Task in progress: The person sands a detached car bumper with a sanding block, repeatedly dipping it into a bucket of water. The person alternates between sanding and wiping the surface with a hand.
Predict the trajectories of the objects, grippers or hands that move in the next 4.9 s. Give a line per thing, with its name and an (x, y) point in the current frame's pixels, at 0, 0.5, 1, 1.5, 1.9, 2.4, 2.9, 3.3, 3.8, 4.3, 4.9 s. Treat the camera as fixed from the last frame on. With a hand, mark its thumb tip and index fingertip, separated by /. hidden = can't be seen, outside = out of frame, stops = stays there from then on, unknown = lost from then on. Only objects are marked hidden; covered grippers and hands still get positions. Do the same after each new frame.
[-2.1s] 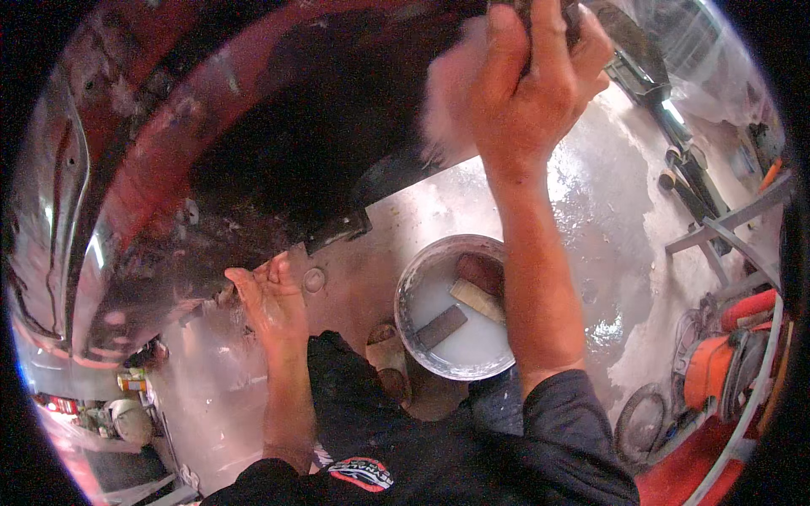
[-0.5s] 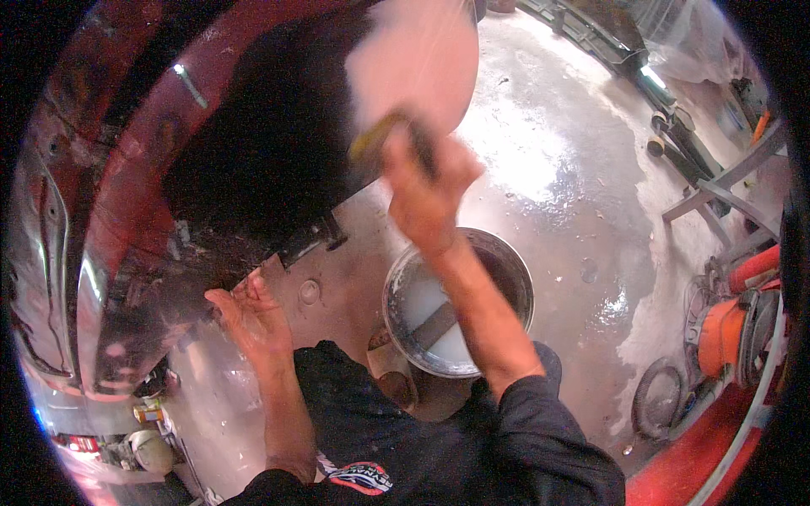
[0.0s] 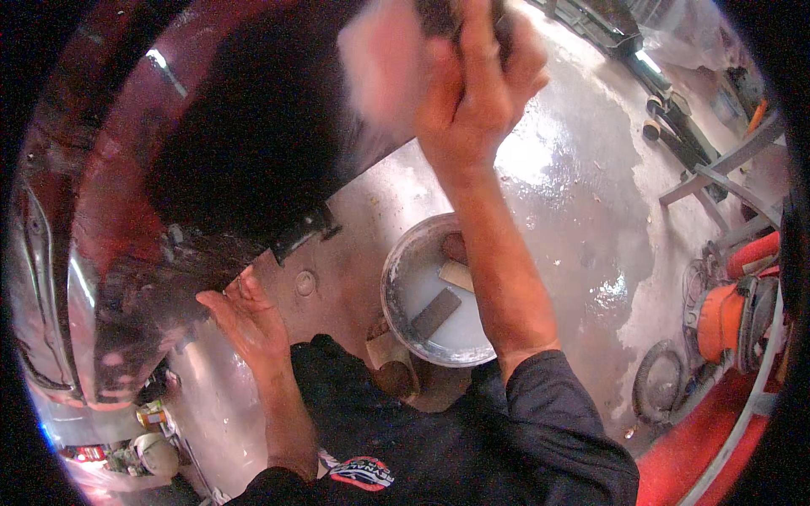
dark sandpaper-wrapped sanding block: (458, 20) (475, 99) (448, 127) (481, 87) (473, 107) (425, 146) (448, 146) (441, 151) (489, 61) (391, 172) (407, 129)
right hand: (427, 64)/(460, 12) (482, 80)/(500, 50) (484, 104)/(466, 90) (495, 70)/(477, 56) (476, 84)/(480, 61) (463, 121)/(442, 103) (482, 101)/(471, 87) (473, 108)/(458, 93) (476, 36)/(478, 14) (447, 139)/(424, 122) (412, 151)/(425, 116)

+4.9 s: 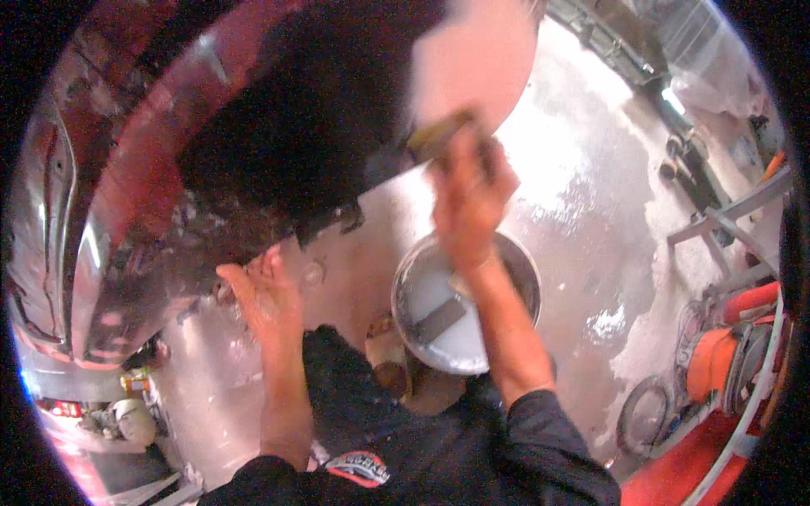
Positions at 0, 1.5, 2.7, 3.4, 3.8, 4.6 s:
dark sandpaper-wrapped sanding block: (449, 139) (500, 262) (490, 271) (491, 273) (506, 280) (504, 285)
left hand: (221, 268)/(242, 239) (240, 238)/(256, 238) (242, 226)/(256, 228) (463, 332)/(470, 327) (443, 212)/(441, 223) (391, 174)/(437, 115)
right hand: (449, 160)/(470, 130) (512, 243)/(516, 228) (485, 269)/(502, 250) (512, 265)/(522, 250) (520, 268)/(526, 255) (520, 270)/(522, 257)

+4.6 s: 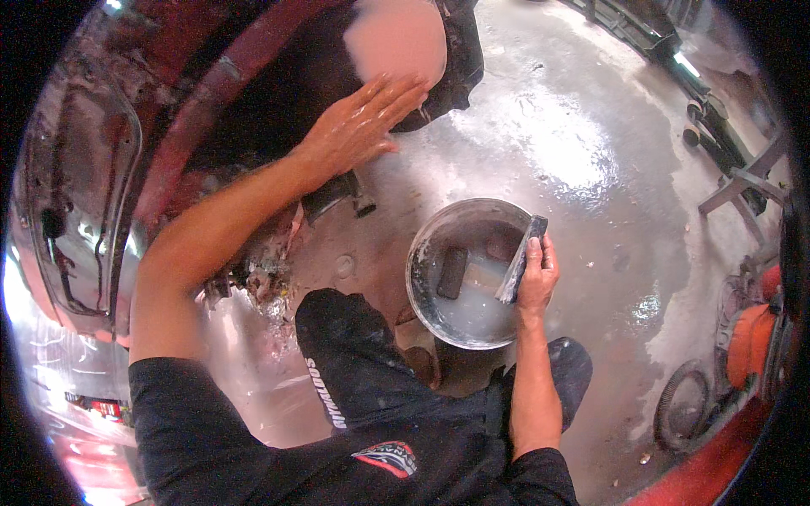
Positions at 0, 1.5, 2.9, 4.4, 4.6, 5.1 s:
dark sandpaper-wrapped sanding block: (521, 259) (520, 258) (452, 148) (416, 18) (427, 31) (415, 95)
left hand: (392, 154)/(422, 93) (358, 179)/(382, 133) (402, 239)/(404, 227) (426, 251)/(429, 248) (435, 288)/(435, 275) (425, 297)/(423, 284)
right hand: (535, 241)/(539, 230) (531, 237)/(539, 227) (467, 113)/(472, 103) (409, 49)/(422, 10) (414, 64)/(431, 25) (408, 110)/(416, 77)

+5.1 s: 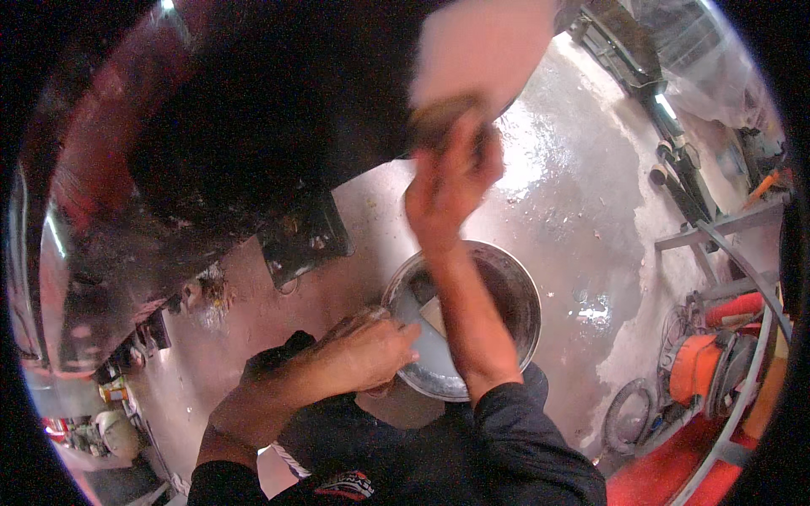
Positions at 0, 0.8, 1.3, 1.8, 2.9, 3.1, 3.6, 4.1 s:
dark sandpaper-wrapped sanding block: (449, 126) (498, 98) (419, 152) (450, 124) outside (402, 116) (411, 75) (383, 156)
left hand: (410, 358)/(404, 340) (409, 356)/(399, 342) (410, 356)/(401, 341) (415, 354)/(405, 340) (424, 352)/(416, 338) (426, 349)/(419, 334) (424, 350)/(418, 337) (421, 352)/(414, 339)
right hand: (428, 142)/(464, 104) (452, 129)/(500, 96) (408, 159)/(443, 122) (432, 132)/(472, 93) (471, 17)/outside (403, 116)/(435, 65) (423, 72)/(462, 16) (388, 143)/(405, 102)

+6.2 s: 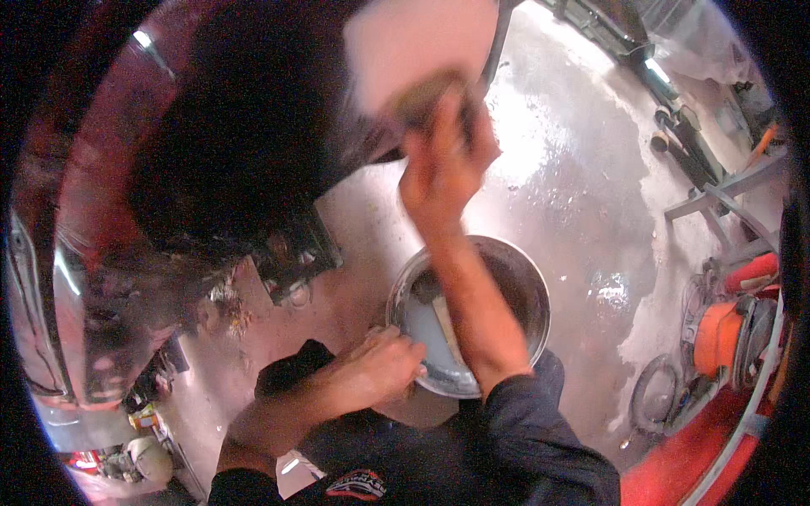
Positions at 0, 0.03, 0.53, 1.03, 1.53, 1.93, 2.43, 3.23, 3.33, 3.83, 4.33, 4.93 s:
dark sandpaper-wrapped sanding block: (430, 105) (462, 74) outside (392, 88) (406, 18) (416, 24) outside outside (494, 8) (401, 110) (353, 89) outside
left hand: (420, 373)/(409, 360) (422, 373)/(410, 361) (430, 358)/(416, 347) (426, 357)/(418, 346) (428, 350)/(420, 339) (428, 347)/(417, 336) (431, 349)/(425, 336) (429, 353)/(415, 343) (432, 354)/(417, 344) (429, 352)/(414, 343) (425, 352)/(416, 341) (421, 348)/(416, 337)
right hand: (401, 144)/(428, 104) (427, 111)/(464, 67) (443, 38)/outside (386, 98)/(415, 36) (400, 44)/outside (399, 55)/outside outside (452, 36)/outside (453, 57)/(502, 6) (398, 118)/(413, 73) (374, 79)/(390, 19) (448, 10)/outside

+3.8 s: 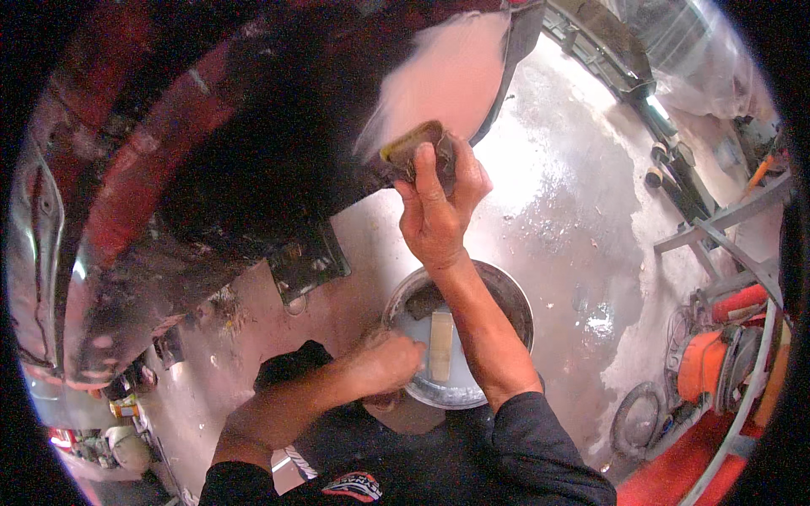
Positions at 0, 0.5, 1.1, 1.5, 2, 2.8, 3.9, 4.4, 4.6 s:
dark sandpaper-wrapped sanding block: (419, 154) (383, 134) (512, 38) (504, 35) (430, 138) (443, 145) (483, 262) (448, 186) (441, 190)
left hand: (421, 370)/(407, 361) (417, 369)/(410, 358) (414, 365)/(409, 355) (416, 369)/(408, 359) (418, 366)/(405, 357) (427, 348)/(436, 328) (364, 222)/(392, 167) (411, 339)/(394, 321) (401, 349)/(382, 337)
right hand: (415, 160)/(433, 124) (400, 127)/(421, 78) (469, 73)/(520, 32) (465, 80)/(506, 37) (422, 146)/(451, 106) (425, 167)/(453, 126) (469, 267)/(491, 240) (469, 175)/(478, 153) (475, 156)/(476, 142)

